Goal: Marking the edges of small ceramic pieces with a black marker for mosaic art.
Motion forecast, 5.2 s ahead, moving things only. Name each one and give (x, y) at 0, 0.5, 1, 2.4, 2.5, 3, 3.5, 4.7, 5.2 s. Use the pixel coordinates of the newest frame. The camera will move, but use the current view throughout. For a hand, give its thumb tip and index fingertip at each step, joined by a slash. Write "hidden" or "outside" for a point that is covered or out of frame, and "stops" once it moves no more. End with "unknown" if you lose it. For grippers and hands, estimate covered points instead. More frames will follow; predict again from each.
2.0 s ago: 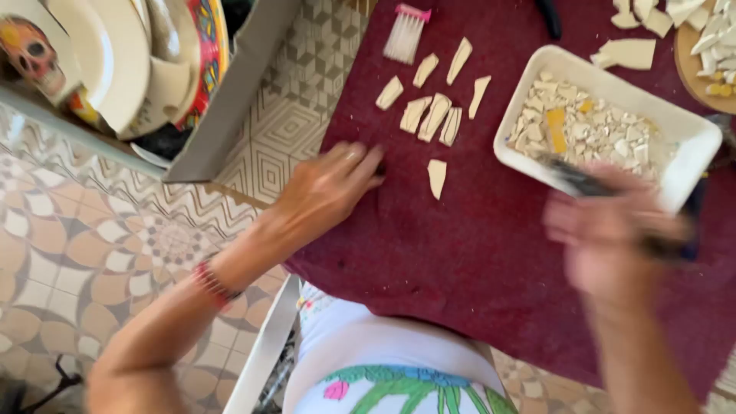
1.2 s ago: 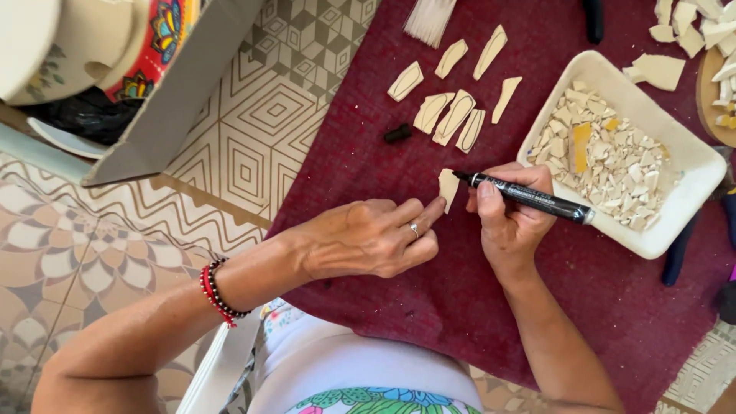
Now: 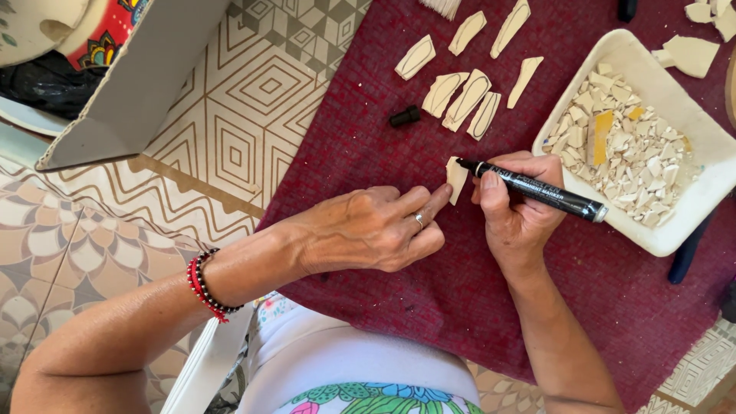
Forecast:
right hand: (492, 168)/(502, 169) (483, 174)/(497, 174) (483, 177)/(497, 178) (474, 195)/(489, 198) (485, 196)/(496, 197) (496, 167)/(509, 168) (494, 166)/(509, 169) (502, 169)/(512, 172) (499, 170)/(512, 175)

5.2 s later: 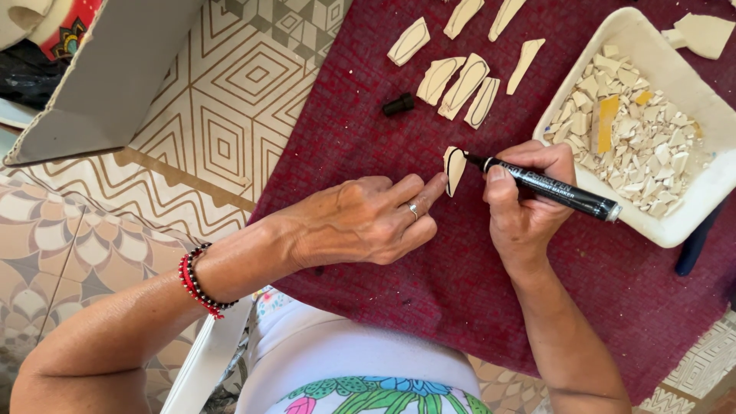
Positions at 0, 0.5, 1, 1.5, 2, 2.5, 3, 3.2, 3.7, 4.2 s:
black permanent marker: (543, 185) (545, 189) (541, 193) (532, 199) (577, 207) (597, 214) (609, 239) (576, 230) (556, 231) (555, 228)
long narrow ceramic shard: (524, 64) (524, 64) (524, 64) (524, 64) (524, 64) (507, 132) (490, 195) (483, 202) stops
left hand: (419, 217)/(403, 221) (418, 216)/(404, 222) (418, 215)/(402, 222) (421, 215)/(404, 223) (466, 50)/(524, 40) (504, 71)/(570, 35) (480, 225)/(489, 211) (461, 286)/(461, 276) (463, 277)/(461, 269) (461, 274)/(461, 267)
right hand: (498, 160)/(513, 164) (495, 165)/(508, 172) (485, 176)/(502, 184) (473, 191)/(490, 194) (533, 187)/(543, 184) (554, 192)/(560, 190) (568, 215)/(576, 213) (527, 210)/(540, 209) (503, 215)/(516, 215) (503, 210)/(516, 211)

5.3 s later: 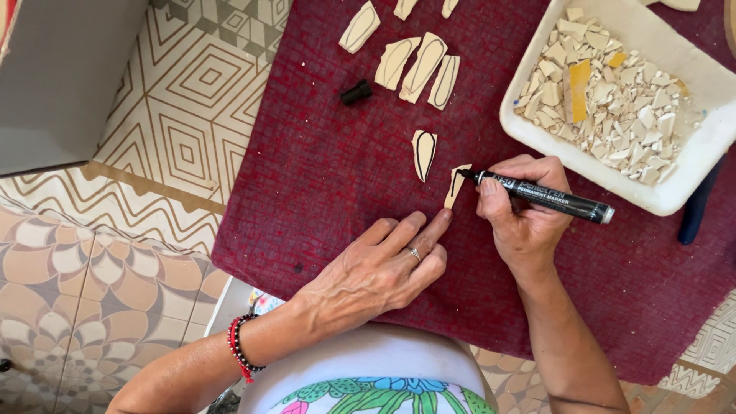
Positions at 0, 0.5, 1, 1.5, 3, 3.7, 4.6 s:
black permanent marker: (536, 194) (538, 192) (543, 195) (552, 202) (565, 204) (542, 198) (523, 211)
small tapered ceramic shard: (424, 153) (424, 153) (424, 153) (424, 153) (424, 153) (441, 127) hidden
long narrow ceramic shard: (455, 185) (455, 186) (456, 186) (456, 184) (499, 0) (490, 10) (490, 10)
left hand: (432, 259)/(433, 253) (435, 258)/(432, 253) (428, 262)/(432, 251) (426, 264)/(433, 252) (495, 43)/outside (452, 172)/(457, 96) outside
right hand: (487, 176)/(502, 174) (493, 171)/(507, 171) (498, 175)/(513, 177) (509, 187)/(517, 189) (542, 188)/(543, 161) (515, 178)/(521, 160) (501, 196)/(509, 181)

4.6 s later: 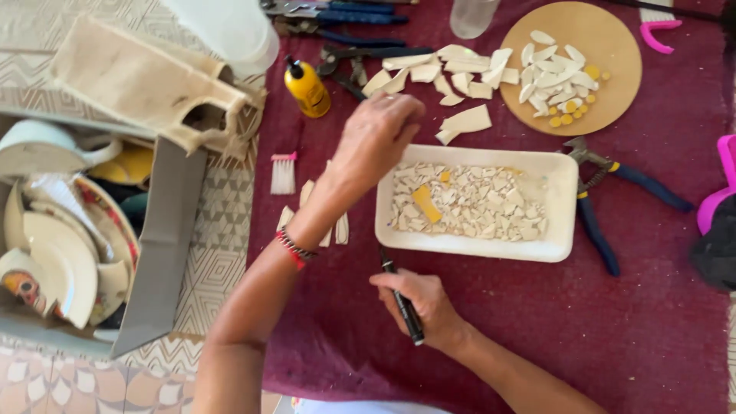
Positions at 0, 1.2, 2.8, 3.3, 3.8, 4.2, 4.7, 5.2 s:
black permanent marker: (401, 296) (401, 290) (404, 275) stops
large curved ceramic shard: (466, 121) (475, 121) (314, 296) (333, 296) (323, 298) (323, 298) (323, 298) hidden
pen-style glass cutter: hidden outside hidden hidden hidden (331, 284) (285, 310) (276, 331)
left hand: (414, 124)/(418, 118) (475, 135)/(468, 112) (314, 309)/(325, 303) (326, 291)/(330, 277) (304, 287)/(289, 266) (285, 305)/(268, 267) (268, 306)/(276, 282) (280, 317)/(291, 307)
right hand: (381, 290)/(373, 281) (381, 282)/(374, 271) (415, 206)/(415, 207) unknown

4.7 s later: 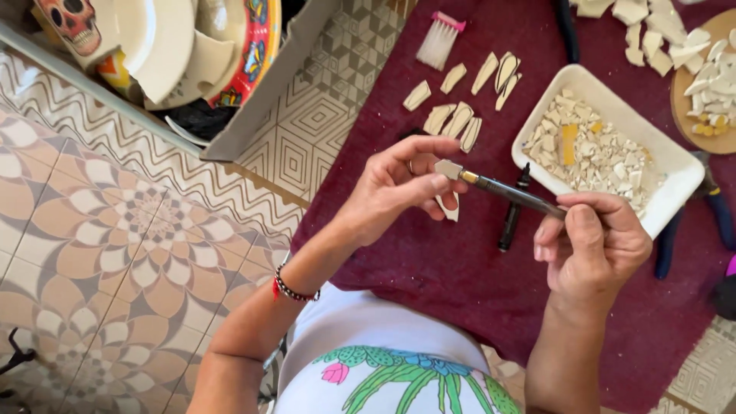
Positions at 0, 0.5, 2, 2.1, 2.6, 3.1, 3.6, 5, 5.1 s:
large curved ceramic shard: (450, 207) hidden (438, 190) stops
pen-style glass cutter: (506, 191) (512, 209) (489, 189) (490, 190) (488, 193) (488, 190) (480, 197) (492, 221) (491, 224)
left hand: (444, 180)/(457, 160) (453, 198)/(465, 192) (417, 223)/(438, 212) stops
right hand: (577, 206)/(562, 201) (605, 223)/(573, 211) (539, 174)/(496, 199) (540, 173)/(497, 198) (536, 179)/(494, 203) (527, 172)/(490, 202) (516, 179)/(480, 209) (533, 200)/(496, 228) (529, 206)/(490, 232)

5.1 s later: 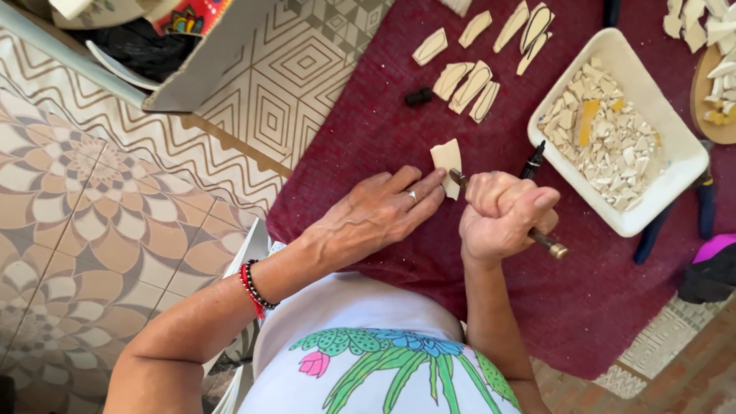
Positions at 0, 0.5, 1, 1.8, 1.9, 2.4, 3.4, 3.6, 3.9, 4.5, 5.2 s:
large curved ceramic shard: (447, 164) (450, 165) (453, 168) (466, 173) (471, 170) (467, 173) (497, 181) (495, 184) (490, 181) (475, 176) (506, 119)
pen-style glass cutter: (508, 213) (507, 224) (511, 237) (623, 206) hidden hidden (659, 32) stops
blue-handled pliers: hidden hidden hidden hidden hidden outside outside outside outside (583, 212) (512, 255)
left hand: (420, 199)/(443, 188) (422, 199)/(442, 188) (424, 198)/(446, 186) (422, 197)/(450, 184) (428, 191)/(456, 175) (462, 197)/(464, 151) (480, 191)/(507, 170) (472, 192)/(505, 168) (472, 198)/(503, 161) (466, 172)/(470, 131) (485, 117)/(486, 87)
right hand: (554, 195)/(501, 218) (552, 209)/(500, 229) (559, 218)/(504, 238) (604, 181)/(638, 186) (628, 136)/(649, 112) (679, 31)/outside outside outside outside (576, 278)/(579, 259) (494, 335)/(486, 277)

